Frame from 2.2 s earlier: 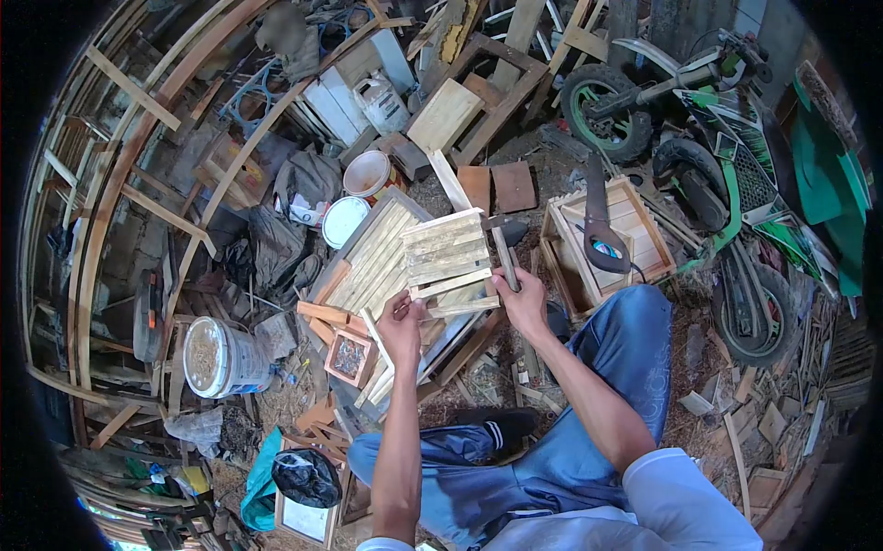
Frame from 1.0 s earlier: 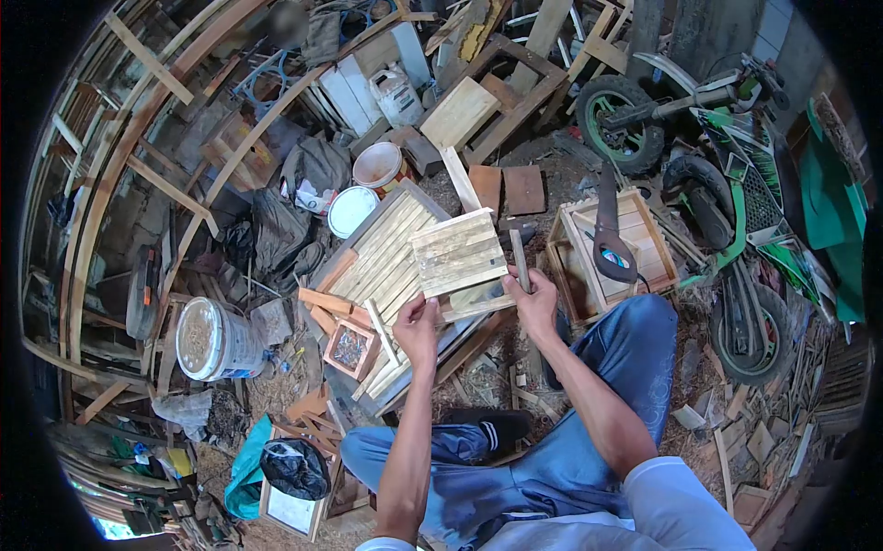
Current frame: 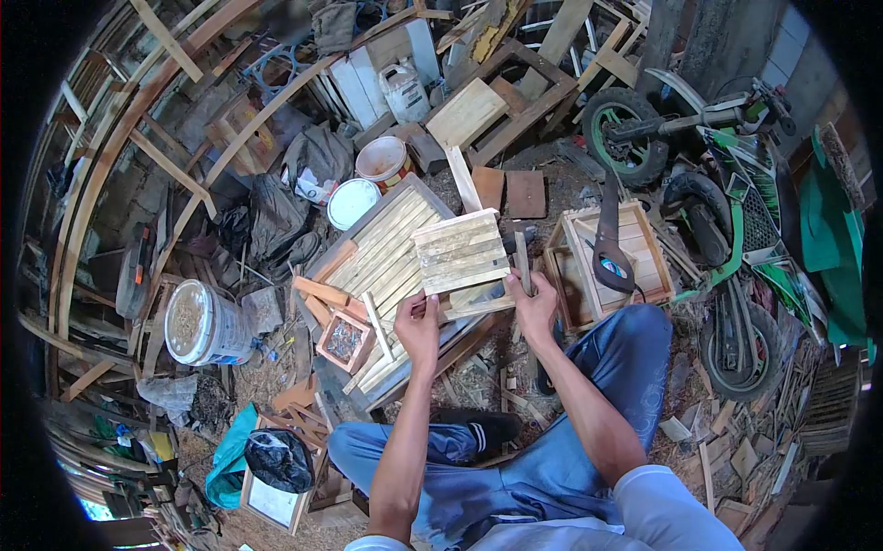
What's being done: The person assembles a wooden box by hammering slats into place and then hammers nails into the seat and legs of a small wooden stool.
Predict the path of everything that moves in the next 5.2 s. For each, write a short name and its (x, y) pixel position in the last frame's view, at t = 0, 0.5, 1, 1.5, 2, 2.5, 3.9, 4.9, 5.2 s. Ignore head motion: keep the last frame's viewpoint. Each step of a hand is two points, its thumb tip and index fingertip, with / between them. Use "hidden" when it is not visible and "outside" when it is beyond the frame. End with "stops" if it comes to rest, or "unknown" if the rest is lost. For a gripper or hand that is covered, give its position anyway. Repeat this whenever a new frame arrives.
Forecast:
wooden-handled hammer: (524, 267) (526, 268) (527, 267) (527, 269) (528, 272) (538, 292) (534, 289) (549, 300) (531, 296)
pale wooden slat: (468, 281) (467, 281) (467, 281) (485, 277) stops
left hand: (433, 297)/(424, 294) (432, 297)/(424, 294) (430, 300)/(419, 292) (474, 227)/(454, 209) (473, 228)/(455, 211) (471, 229)/(456, 215) stops
right hand: (511, 278)/(515, 272) (511, 278)/(514, 274) (512, 278)/(514, 273) (512, 279)/(513, 273) (525, 287)/(531, 281) (537, 313)/(544, 306) (539, 309)/(548, 308) (538, 315)/(547, 311) (536, 317)/(546, 315)

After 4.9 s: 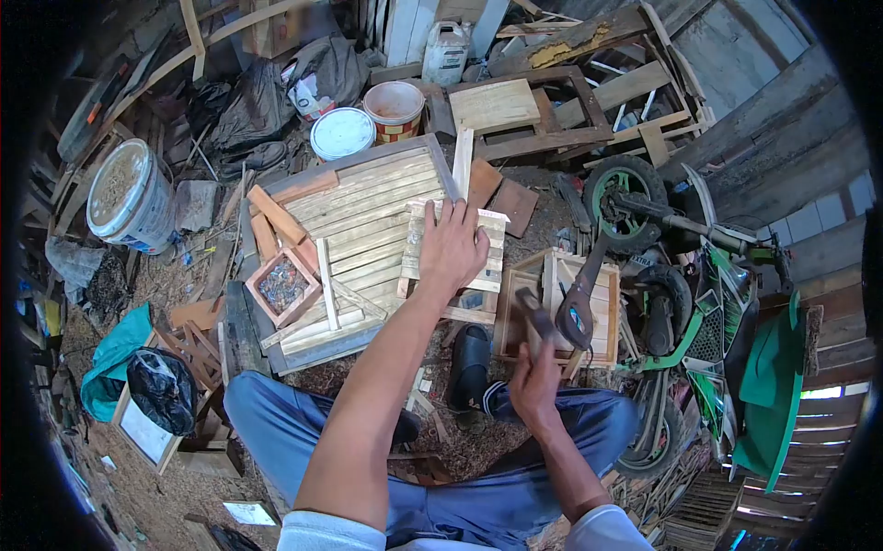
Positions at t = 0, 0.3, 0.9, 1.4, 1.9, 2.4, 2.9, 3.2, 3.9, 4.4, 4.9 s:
wooden-handled hammer: (534, 336) (511, 322) (527, 326) (538, 340) (531, 330) (515, 322) (510, 322) (533, 321) (530, 328) (514, 320) (547, 332)

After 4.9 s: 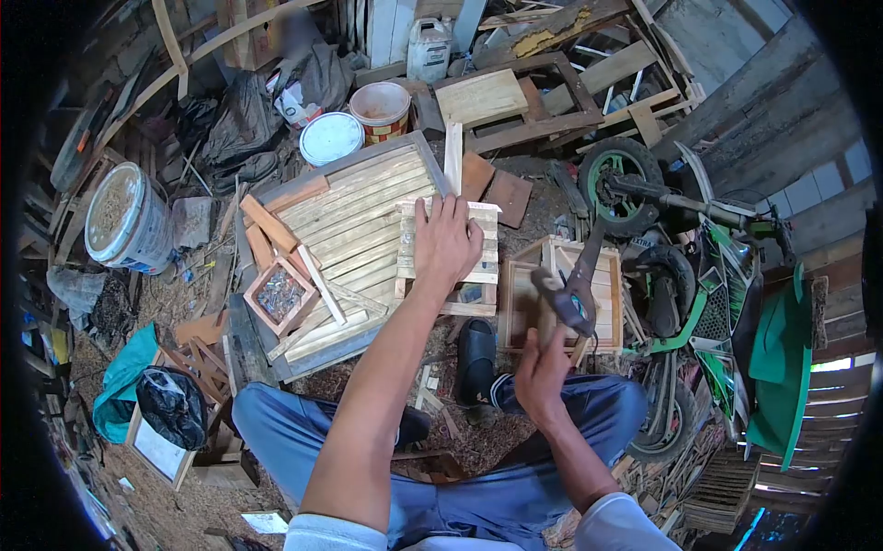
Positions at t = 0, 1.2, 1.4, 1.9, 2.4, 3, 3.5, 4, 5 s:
wooden-handled hammer: (546, 321) (518, 307) (510, 310) (534, 302) (513, 308) (542, 305) (511, 308) stops

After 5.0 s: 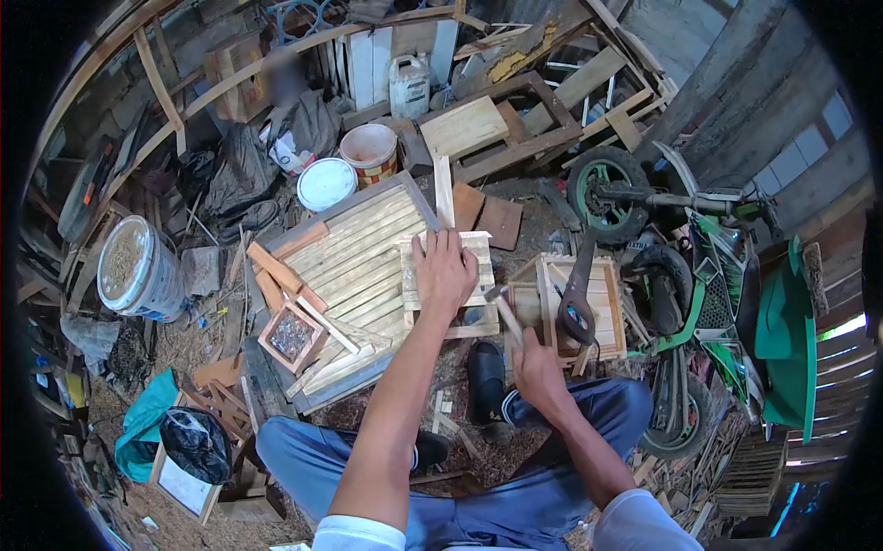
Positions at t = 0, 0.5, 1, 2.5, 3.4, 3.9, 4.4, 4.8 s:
small slatted wooden box: (450, 282) (451, 282) (451, 283) (450, 286) (445, 284) (412, 282) stops
wooden-handled hammer: (510, 322) (544, 318) (512, 319) (504, 295) (518, 312) (491, 300) (481, 289) (478, 290)
pale wooden slat: (469, 302) (469, 302) (469, 302) (452, 298) (452, 302) (420, 309) (418, 304) (417, 294)
left hand: (466, 250)/(454, 235) (468, 250)/(453, 232) (468, 250)/(455, 231) (419, 331)/(404, 306) (430, 328)/(409, 300) (388, 335)/(366, 296) (386, 327)/(369, 302) (384, 326)/(369, 303)
right hand: (514, 346)/(527, 341) (529, 334)/(538, 337) (510, 341)/(520, 337) (492, 317)/(510, 296) (490, 323)/(503, 298) (466, 318)/(475, 293) (462, 305)/(473, 284) (459, 298)/(471, 284)

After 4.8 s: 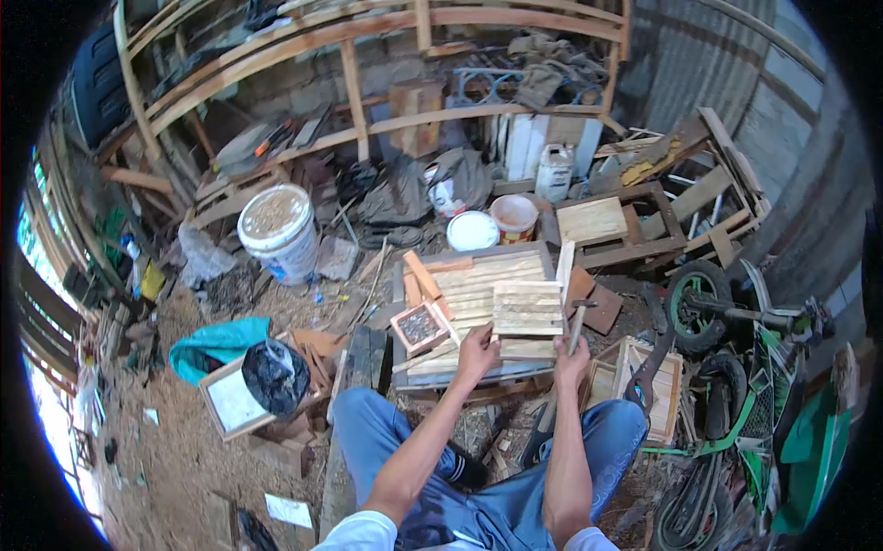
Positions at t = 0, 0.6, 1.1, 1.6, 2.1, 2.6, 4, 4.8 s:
wooden-handled hammer: (573, 340) (462, 347) (472, 317) (481, 312) (476, 319) (457, 352) (457, 376) (443, 381)
small metal nail: hidden hidden hidden hidden (415, 318) (438, 371) (435, 399) (412, 391)
left hand: (495, 344)/(490, 324) (402, 337)/(399, 330) (408, 328)/(406, 327) (411, 328)/(411, 324) (416, 321)/(416, 312) (434, 374)/(435, 369) (434, 399)/(429, 394) (411, 390)/(410, 387)
right hand: (557, 341)/(569, 334) (460, 359)/(465, 350) (465, 327)/(470, 323) (475, 321)/(479, 317) (471, 326)/(475, 324) (442, 370)/(452, 354) (442, 396)/(447, 379) (438, 396)/(443, 382)

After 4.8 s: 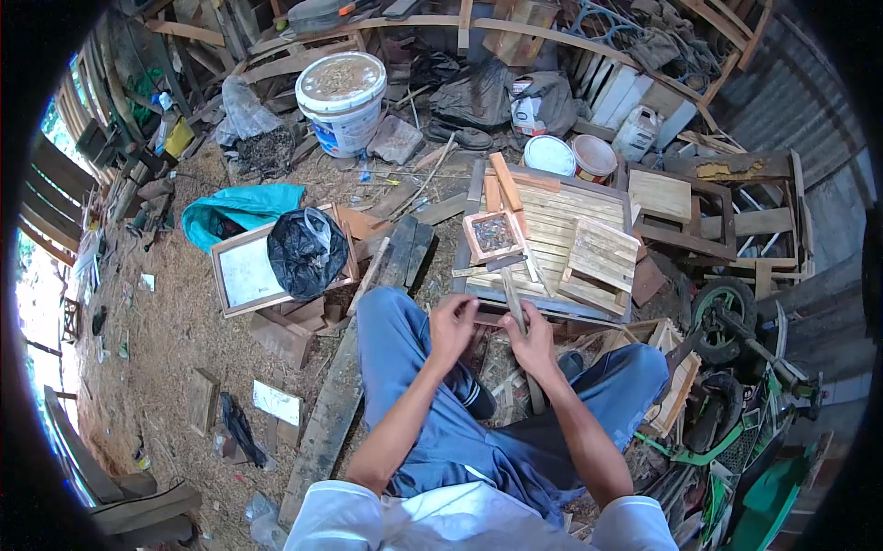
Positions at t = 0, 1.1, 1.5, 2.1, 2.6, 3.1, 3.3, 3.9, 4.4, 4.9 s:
wooden-handled hammer: (515, 303) (480, 298) (479, 300) (481, 297) (529, 279) (584, 282) (598, 284) (628, 297) (643, 296) (681, 317)
small metal nail: (475, 304) (454, 287) (454, 287) (456, 285) (480, 291) (559, 295) (580, 296) (615, 305) (609, 298) hidden
left hand: (475, 304)/(473, 300) (458, 290)/(453, 284) (458, 292)/(455, 286) (457, 291)/(451, 285) (483, 294)/(480, 289) (553, 299)/(556, 293) (582, 300)/(585, 293) (611, 310)/(614, 306) (607, 306)/(607, 301) (630, 316)/(632, 305)
right hand: (506, 318)/(512, 304) (484, 320)/(490, 304) (486, 324)/(492, 311) (483, 322)/(490, 310) (515, 296)/(517, 293) (567, 296)/(567, 293) (584, 297)/(580, 297) (620, 311)/(615, 306) (633, 304)/(627, 302) (669, 312)/(666, 314)

